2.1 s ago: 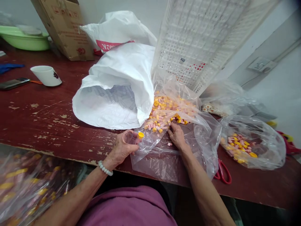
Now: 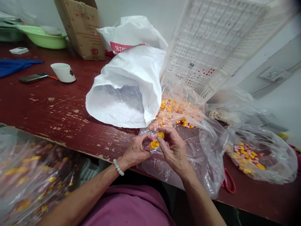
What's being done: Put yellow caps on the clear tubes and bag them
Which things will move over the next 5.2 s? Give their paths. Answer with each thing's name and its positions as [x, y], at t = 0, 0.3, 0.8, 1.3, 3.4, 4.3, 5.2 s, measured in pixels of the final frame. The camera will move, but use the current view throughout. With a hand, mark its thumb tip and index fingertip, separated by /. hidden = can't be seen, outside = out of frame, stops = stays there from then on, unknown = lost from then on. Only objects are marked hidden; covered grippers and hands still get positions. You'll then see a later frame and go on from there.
bunch of clear tubes with yellow caps: [151, 143] [150, 143] [137, 137] [138, 137] hidden hidden hidden
left hand: [149, 150]/[153, 143] [150, 151]/[154, 142] [140, 146]/[140, 138] [141, 146]/[142, 139] outside [128, 95]/[118, 95] [128, 114]/[128, 106]
right hand: [159, 139]/[158, 131] [157, 143]/[153, 137] [177, 128]/[175, 126] [172, 130]/[173, 128] [150, 138]/[146, 132] [129, 105]/[128, 103] [130, 110]/[127, 105]

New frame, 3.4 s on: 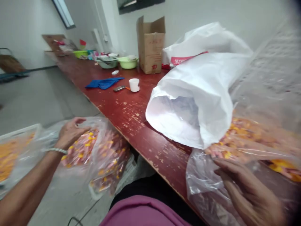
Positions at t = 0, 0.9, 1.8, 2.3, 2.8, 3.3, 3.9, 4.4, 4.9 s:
bunch of clear tubes with yellow caps: hidden hidden [181, 121] [180, 132] [188, 152] [192, 161] [215, 178] [215, 171] [219, 175]
left hand: [93, 126]/[89, 121] [182, 106]/[171, 104] [185, 127]/[185, 118] [190, 141]/[185, 131] [198, 164]/[196, 153] [200, 172]/[201, 161] [222, 195]/[227, 184] [226, 193]/[221, 177] [221, 189]/[225, 179]
right hand: [225, 173]/[217, 162] [184, 117]/[182, 115] [188, 124]/[186, 118] [259, 164]/[251, 156] unknown

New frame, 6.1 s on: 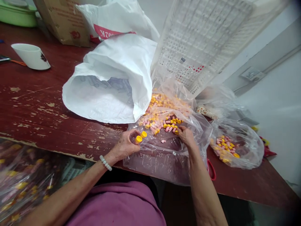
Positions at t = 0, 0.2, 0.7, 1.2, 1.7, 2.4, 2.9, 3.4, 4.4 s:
bunch of clear tubes with yellow caps: [138, 137] [141, 138] [145, 144] [143, 143] [136, 137] [143, 144] [142, 145] [134, 143] [121, 149]
left hand: [139, 146]/[142, 137] [139, 146]/[143, 137] [144, 150]/[148, 144] [145, 151]/[146, 144] [141, 150]/[143, 144] [144, 156]/[148, 147] [145, 156]/[150, 146] [138, 158]/[143, 152] [127, 160]/[128, 154]
right hand: [179, 128]/[178, 127] [174, 131]/[175, 128] [155, 143]/[149, 136] [147, 148]/[145, 139] [174, 130]/[174, 129] [148, 139]/[151, 138] [132, 163]/[137, 144] [135, 162]/[141, 135] [117, 163]/[116, 142]

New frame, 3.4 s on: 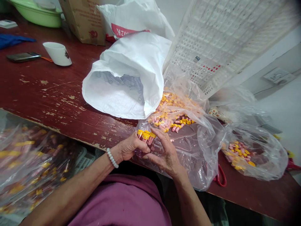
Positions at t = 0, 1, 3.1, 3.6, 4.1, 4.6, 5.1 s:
bunch of clear tubes with yellow caps: [145, 137] [132, 143] hidden hidden hidden hidden hidden
left hand: [149, 152]/[153, 147] [138, 153]/[139, 148] [13, 82]/[20, 86] unknown
right hand: [146, 156]/[153, 130] [128, 155]/[128, 135] [123, 105]/[121, 97] [138, 81]/[140, 80] [131, 84]/[134, 82] [130, 101]/[128, 98] [133, 102]/[129, 97]

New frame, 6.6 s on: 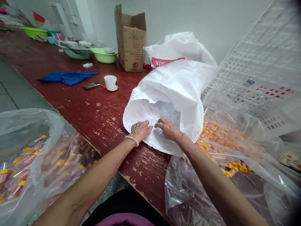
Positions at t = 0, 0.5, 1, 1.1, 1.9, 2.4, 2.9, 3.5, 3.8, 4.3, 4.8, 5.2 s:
bunch of clear tubes with yellow caps: hidden [152, 129] [152, 136] [152, 136] [156, 145] [152, 147] [171, 172] [184, 183] [184, 183] [182, 175] [190, 192] [185, 185]
left hand: [152, 127]/[148, 126] [150, 134]/[153, 124] [157, 146]/[157, 129] [159, 147]/[157, 131] [158, 153]/[160, 140] [160, 156]/[156, 143] [180, 186]/[179, 169] [197, 206]/[191, 186] [195, 205]/[187, 184] [186, 190]/[184, 173] [193, 204]/[195, 194] [189, 203]/[186, 187]
right hand: [165, 131]/[155, 128] [153, 132]/[154, 126] [147, 137]/[159, 124] [147, 138]/[159, 124] [149, 153]/[164, 131] [210, 169]/[205, 162] [228, 177]/[229, 179] [197, 207]/[201, 191] [185, 210]/[195, 183] [228, 181]/[224, 174] [215, 202]/[211, 186] [211, 205]/[196, 185]

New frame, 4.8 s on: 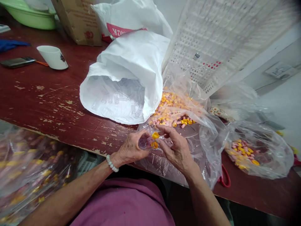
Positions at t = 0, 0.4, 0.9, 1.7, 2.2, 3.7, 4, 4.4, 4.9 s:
bunch of clear tubes with yellow caps: [148, 141] [146, 139] [138, 135] [150, 142] [146, 140] [151, 143] [148, 137] [146, 140] [152, 144]
left hand: [150, 148]/[152, 141] [149, 149]/[147, 140] [143, 144]/[141, 133] [151, 151]/[150, 140] [149, 150]/[150, 141] [151, 148]/[152, 143] [148, 145]/[148, 137] [148, 146]/[148, 137] [152, 151]/[152, 147]
right hand: [161, 140]/[158, 130] [163, 145]/[152, 136] [167, 133]/[174, 128] [165, 138]/[165, 134] [144, 157]/[149, 142] [149, 154]/[149, 142] [172, 134]/[167, 128] [174, 124]/[176, 123] [157, 145]/[157, 138]

